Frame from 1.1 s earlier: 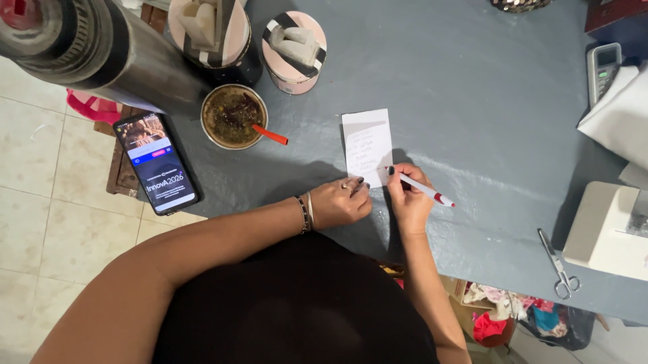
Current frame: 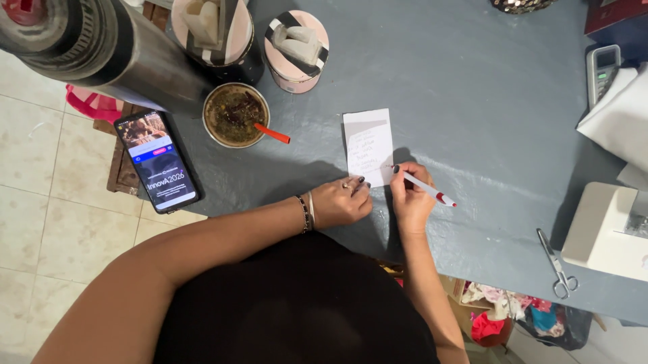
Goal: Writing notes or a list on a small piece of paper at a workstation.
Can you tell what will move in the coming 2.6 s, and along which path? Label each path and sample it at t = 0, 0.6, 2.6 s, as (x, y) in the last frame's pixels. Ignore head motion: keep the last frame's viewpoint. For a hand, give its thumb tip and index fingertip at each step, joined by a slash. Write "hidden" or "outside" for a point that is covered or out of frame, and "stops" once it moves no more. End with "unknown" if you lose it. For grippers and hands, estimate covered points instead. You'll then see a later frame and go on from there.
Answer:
small white note paper: (369, 148) (375, 175) outside
white pen with red trim: (424, 187) (435, 185) outside
left hand: (367, 193)/(371, 193) (378, 204)/(379, 204) outside
right hand: (398, 168)/(400, 170) (412, 171)/(414, 159) (394, 251)/(391, 247)

